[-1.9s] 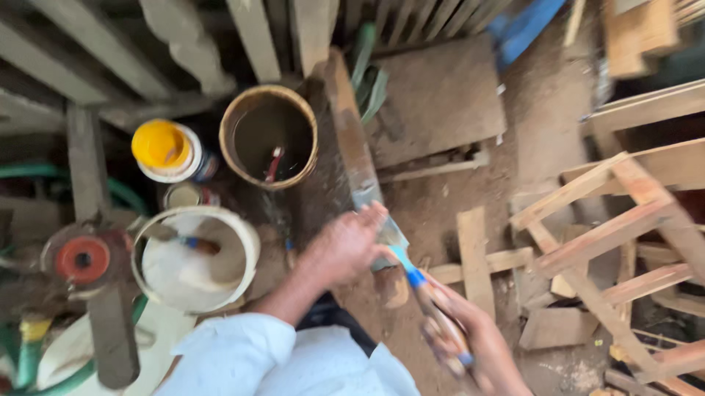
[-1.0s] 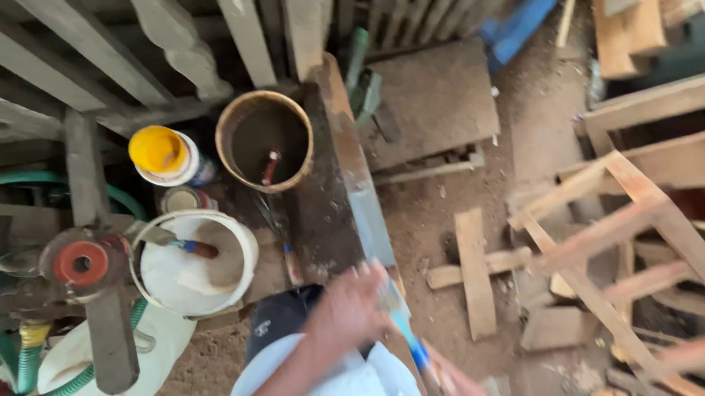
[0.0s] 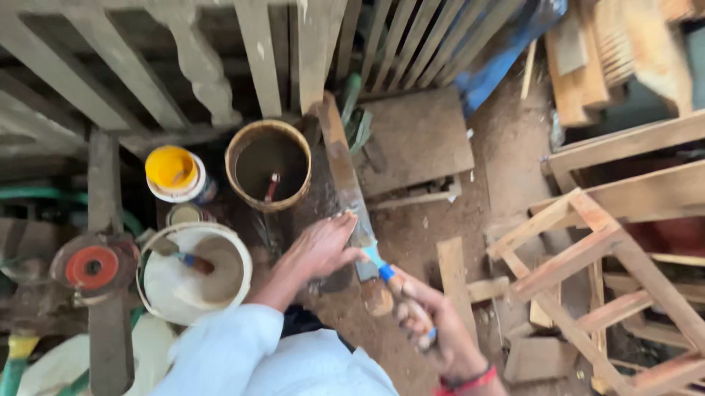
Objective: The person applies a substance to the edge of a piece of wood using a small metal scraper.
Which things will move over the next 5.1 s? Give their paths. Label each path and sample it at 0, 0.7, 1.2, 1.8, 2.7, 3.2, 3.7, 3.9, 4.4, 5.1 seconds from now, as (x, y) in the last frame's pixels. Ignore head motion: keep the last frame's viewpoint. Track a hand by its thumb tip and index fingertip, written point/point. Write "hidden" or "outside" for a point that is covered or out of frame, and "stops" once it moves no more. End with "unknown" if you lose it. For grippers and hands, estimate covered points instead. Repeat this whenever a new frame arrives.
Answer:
wide chisel with blue-collared wooden handle: (381, 265) (304, 278) (312, 195) (303, 174) (309, 181) (299, 189) (312, 215) (330, 229) (367, 259) (378, 269)
left hand: (368, 255)/(353, 215) (214, 186)/(236, 190) (247, 124)/(256, 131) (275, 132)/(281, 135) (266, 108)/(273, 99) (275, 124)/(276, 102) (326, 172)/(312, 135) (350, 198)/(336, 159) (385, 239)/(377, 198) (391, 243)/(383, 205)
right hand: (414, 286)/(392, 271) (364, 308)/(329, 281) (323, 222)/(326, 233) (311, 190)/(310, 206) (315, 213)/(315, 216) (284, 226)/(303, 238) (277, 240)/(289, 256) (292, 246)/(299, 259) (324, 266)/(337, 284) (339, 276)/(359, 295)

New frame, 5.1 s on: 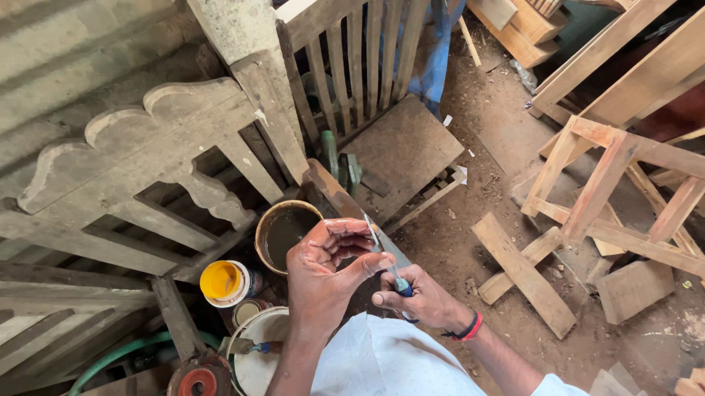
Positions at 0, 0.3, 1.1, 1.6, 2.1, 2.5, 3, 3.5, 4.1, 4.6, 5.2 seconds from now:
wide chisel with blue-collared wooden handle: (397, 277) (397, 277) (412, 267) (421, 256) (420, 257) (420, 261) (422, 264) (424, 271) (421, 281) (398, 276) (396, 284)
left hand: (386, 255)/(367, 232) (382, 252)/(363, 229) (380, 265)/(363, 223) (363, 260)/(350, 223) (359, 262)/(345, 221) (341, 245)/(339, 242) (331, 242)/(342, 243) (336, 249)/(351, 249) (358, 249)/(369, 248) (355, 239)/(366, 243) (378, 242)/(382, 239)
right hand: (377, 299)/(402, 305) (377, 300)/(399, 307) (406, 288)/(409, 282) (409, 274)/(424, 249) (409, 275)/(421, 250) (415, 278)/(429, 255) (416, 283)/(427, 258) (416, 293)/(423, 265) (421, 299)/(413, 289) (416, 296)/(384, 288) (412, 279)/(369, 311)

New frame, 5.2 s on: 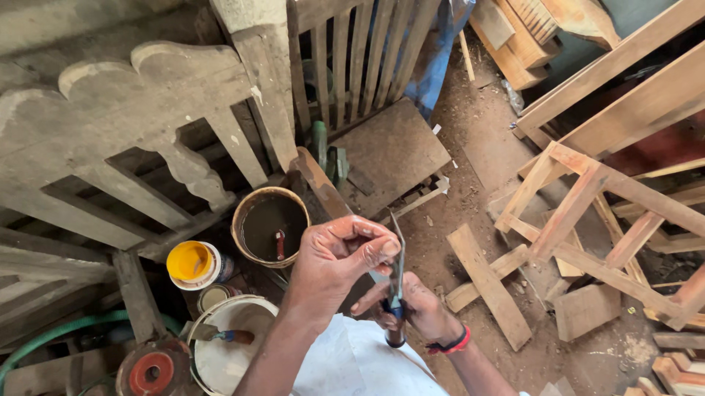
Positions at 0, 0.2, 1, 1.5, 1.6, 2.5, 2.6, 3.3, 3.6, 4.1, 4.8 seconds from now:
left hand: (387, 241)/(390, 239) (381, 235)/(386, 234) (383, 238)/(384, 236) (387, 243)/(385, 237) (386, 242)/(385, 236) (336, 220)/(343, 210) stops
right hand: (411, 282)/(361, 311) (409, 279)/(359, 307) (410, 265)/(371, 293) (409, 271)/(369, 307) (409, 270)/(370, 308) (384, 285)/(383, 287) (385, 285)/(385, 287) (386, 286)/(386, 290) (385, 287)/(387, 293) (383, 288)/(395, 297) (383, 288)/(388, 297)

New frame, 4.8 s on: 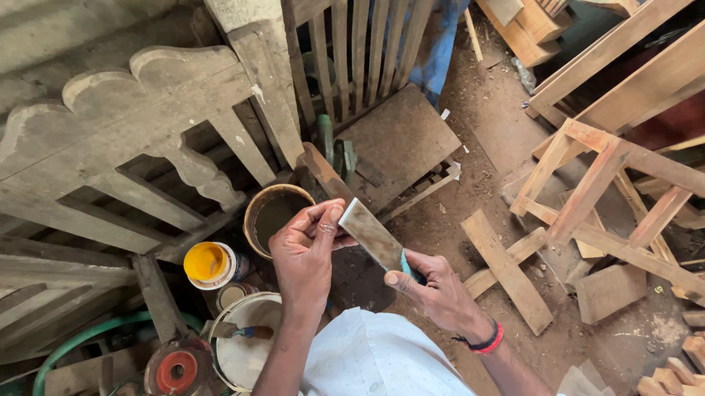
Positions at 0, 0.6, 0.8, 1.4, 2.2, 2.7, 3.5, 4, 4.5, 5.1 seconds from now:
wide chisel with blue-collared wooden handle: (403, 263) (407, 271) (409, 277) (426, 289) (431, 328) (425, 274) (417, 297) (422, 297) (407, 277) (390, 279)
left hand: (335, 209)/(344, 202) (330, 221)/(342, 214) (326, 232)/(338, 225) (351, 244)/(365, 234) (392, 245)/(395, 252) (288, 211)/(289, 211) (396, 283)/(381, 255) (407, 294)/(385, 258) (390, 272)/(370, 243) (379, 280)/(358, 251)
right hand: (389, 276)/(395, 284) (387, 284)/(394, 286) (385, 291)/(388, 281) (413, 302)/(406, 287) (431, 304)/(390, 357) (432, 258)/(419, 273) (415, 284)/(408, 294) (450, 305)/(432, 295) (436, 283)/(420, 278) (418, 283)/(403, 286)

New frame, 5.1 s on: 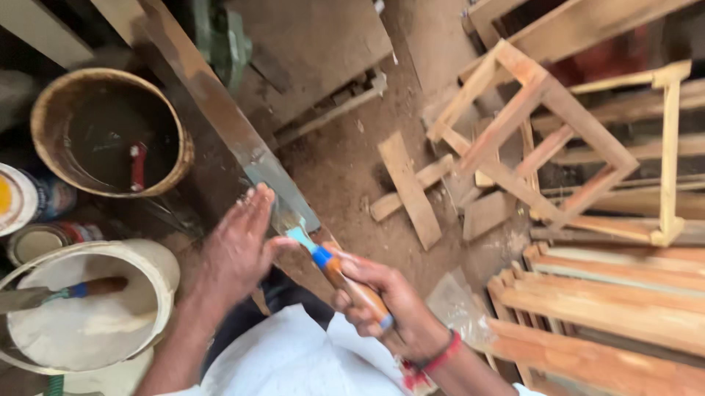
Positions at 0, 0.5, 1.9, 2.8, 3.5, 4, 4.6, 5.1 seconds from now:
wide chisel with blue-collared wooden handle: (313, 249) (319, 237) (354, 274) (360, 291) (350, 291) (357, 292) (354, 287) (368, 302)
left hand: (296, 247)/(268, 199) (299, 233)/(274, 184) (326, 259)/(304, 211) (337, 279)/(301, 222) (323, 269)/(292, 220) (328, 273)/(300, 222) (328, 271)/(298, 219) (343, 282)/(309, 225)
right hand: (353, 265)/(329, 257) (359, 257)/(336, 245) (382, 283)/(352, 263) (399, 294)/(379, 281) (369, 276)/(349, 260) (393, 299)/(376, 291) (378, 273)/(354, 258) (385, 290)/(361, 273)

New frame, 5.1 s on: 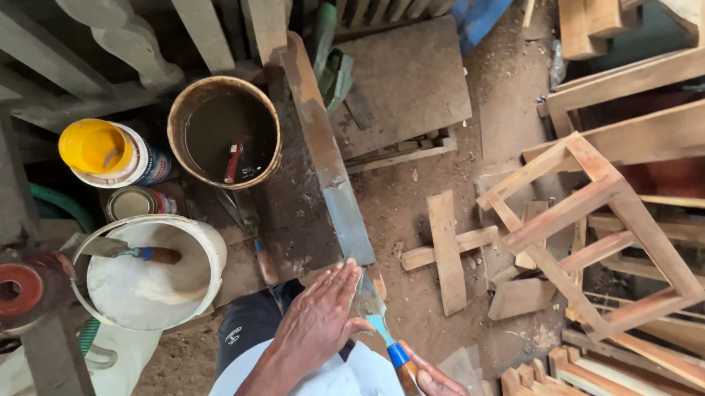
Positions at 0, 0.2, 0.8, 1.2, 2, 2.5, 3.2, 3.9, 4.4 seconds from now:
wide chisel with blue-collared wooden handle: (390, 342) (365, 269) (350, 265) (376, 327) (357, 253) (354, 258) (348, 266) (378, 321) (354, 278)
left hand: (372, 317)/(352, 257) (346, 256)/(331, 206) (339, 258)/(321, 207) (351, 305)/(336, 253) (341, 250)/(320, 198) (334, 247)/(316, 196) (333, 258)/(315, 205) (358, 307)/(340, 254) (335, 264)/(319, 215)
right hand: (410, 334)/(387, 313) (399, 295)/(375, 273) (387, 288)/(366, 271) (393, 316)/(373, 296) (390, 274)/(370, 260) (385, 280)/(362, 261) (381, 293)/(360, 274) (397, 331)/(380, 305) (383, 297)/(360, 279)

